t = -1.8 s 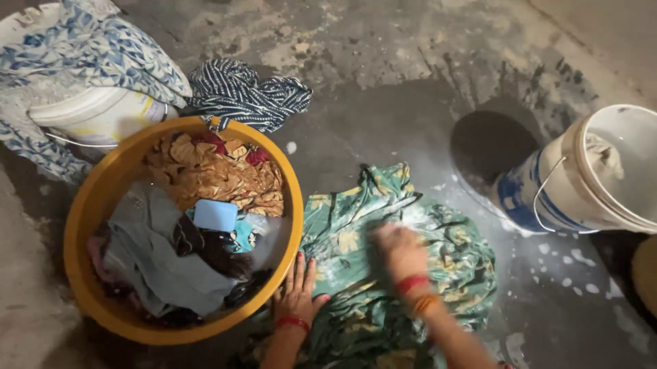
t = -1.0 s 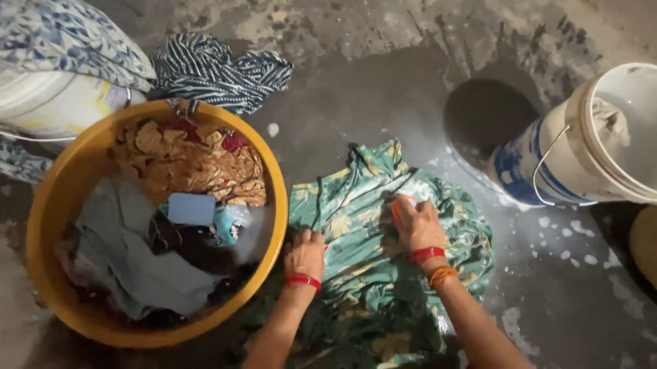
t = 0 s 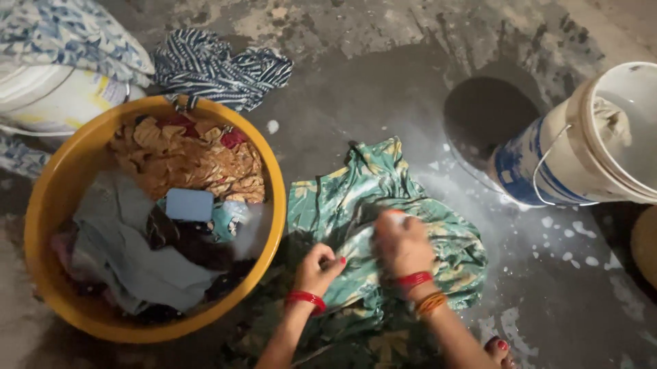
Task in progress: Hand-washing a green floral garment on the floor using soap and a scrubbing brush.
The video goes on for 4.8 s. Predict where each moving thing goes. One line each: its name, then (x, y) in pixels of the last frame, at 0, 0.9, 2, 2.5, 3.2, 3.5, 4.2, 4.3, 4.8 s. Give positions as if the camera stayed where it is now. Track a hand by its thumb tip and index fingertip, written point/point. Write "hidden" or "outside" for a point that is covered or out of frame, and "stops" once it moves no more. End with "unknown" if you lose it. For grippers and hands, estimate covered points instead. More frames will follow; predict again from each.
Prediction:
green floral garment: (375, 251) (375, 252) (373, 238) (374, 245) (370, 252) (370, 243) (384, 238) (388, 232) (386, 225)
orange and white scrubbing brush: (394, 223) (388, 203) (340, 250) (350, 244) (405, 195) (367, 258) (420, 217) (422, 229) (429, 177)
left hand: (342, 264)/(331, 258) (325, 280)/(313, 273) (330, 285)/(331, 270) (332, 287)/(332, 273) (333, 288)/(334, 271) (327, 287)/(330, 269) (352, 260)/(351, 257) (368, 230)/(374, 215) (363, 217)/(359, 219)
right hand: (382, 236)/(381, 218) (382, 219)/(365, 202) (355, 255)/(334, 241) (356, 259)/(335, 249) (402, 223)/(388, 196) (379, 260)/(357, 254) (412, 249)/(402, 213) (413, 249)/(409, 220) (426, 191)/(420, 172)

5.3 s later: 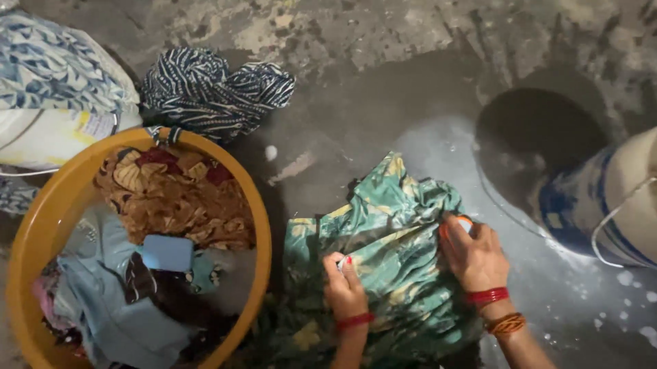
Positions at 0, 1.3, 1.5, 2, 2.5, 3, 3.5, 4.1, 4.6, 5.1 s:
green floral garment: (385, 266) (377, 277) (371, 274) (371, 274) (372, 276) (373, 276) (375, 280) (366, 285) (372, 267) (372, 279)
orange and white scrubbing brush: (457, 233) (428, 215) (376, 239) (410, 221) (437, 210) (428, 212) (408, 229) (437, 239) (437, 239) (428, 228)
left hand: (345, 258)/(340, 256) (328, 276)/(324, 271) (329, 275)/(326, 271) (327, 279)/(325, 275) (320, 279)/(318, 276) (317, 276)/(316, 274) (319, 279)/(319, 279) (220, 272)/(231, 274) (397, 290)/(393, 274) (378, 334)/(366, 299)
right hand: (443, 241)/(448, 217) (422, 233)/(404, 213) (392, 249)/(386, 231) (414, 242)/(400, 223) (418, 247)/(417, 213) (413, 240)/(405, 214) (394, 247)/(388, 234) (490, 274)/(500, 257) (509, 237)/(507, 240) (425, 244)/(414, 215)

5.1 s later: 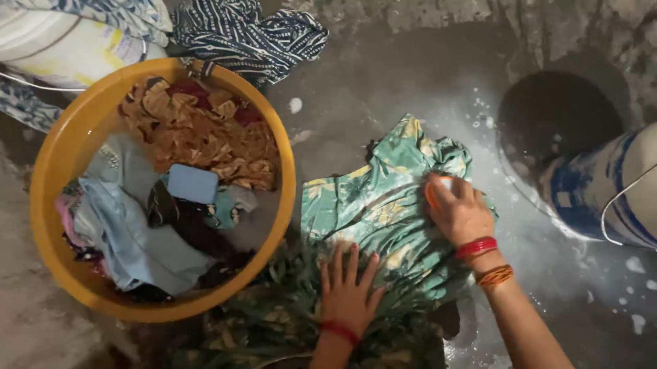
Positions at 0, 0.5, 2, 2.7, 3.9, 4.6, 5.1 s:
green floral garment: (380, 238) (377, 238) (384, 230) (408, 233) (391, 184) (381, 189) (375, 189)
orange and white scrubbing brush: (441, 193) (431, 198) (529, 232) (544, 245) stops
left hand: (382, 288)/(373, 255) (375, 291)/(359, 258) (347, 244)/(336, 237) (367, 234)/(361, 220) (390, 225)/(389, 193) (384, 225)/(385, 194) (431, 292)/(437, 261)
right hand: (436, 208)/(430, 179) (427, 221)/(412, 198) (518, 226)/(544, 211) (551, 108)/(546, 115) (485, 188)/(499, 171) (487, 179)/(494, 163) (474, 159)/(481, 140)

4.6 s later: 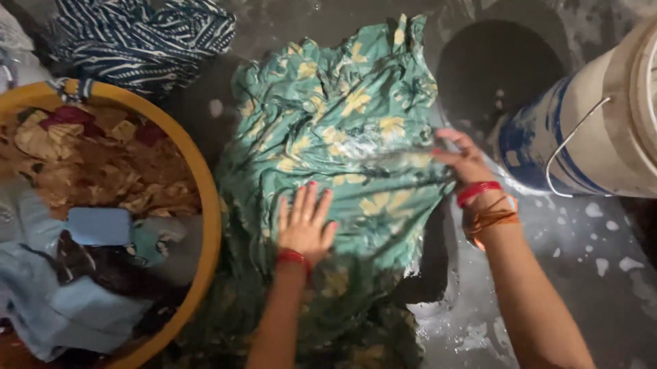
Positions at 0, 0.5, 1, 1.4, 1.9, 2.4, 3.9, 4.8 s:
green floral garment: (328, 184) (321, 187) (326, 189) (325, 195) (333, 198) (333, 190) (328, 202) (336, 188)
orange and white scrubbing brush: (498, 220) (498, 220) (485, 215) (407, 145) (382, 213) (358, 247) (514, 255) (514, 255)
blue soap bar: (100, 227) (100, 227) (100, 227) (100, 227) (100, 227) (100, 227) (188, 246) (340, 238)
left hand: (336, 225)/(330, 192) (393, 288)/(395, 255) (389, 261)/(367, 222) (372, 271)/(345, 236) (367, 286)/(329, 251) (366, 284)/(325, 249) (194, 261)/(166, 230) (357, 282)/(317, 254)
right hand: (436, 156)/(441, 138) (420, 137)/(424, 115) (471, 224)/(494, 182) (403, 159)/(393, 137) (392, 237)/(370, 224) (374, 241)/(361, 228) (360, 267)/(352, 247) (342, 261)/(334, 240)

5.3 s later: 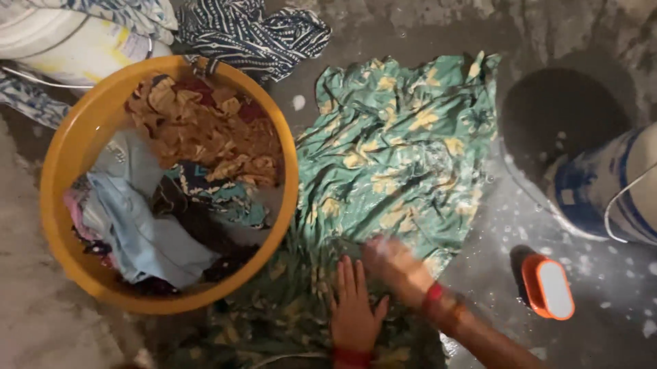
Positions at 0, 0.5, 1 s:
right hand: (402, 239)/(392, 219) (405, 247)/(396, 228) (422, 254)/(412, 238)

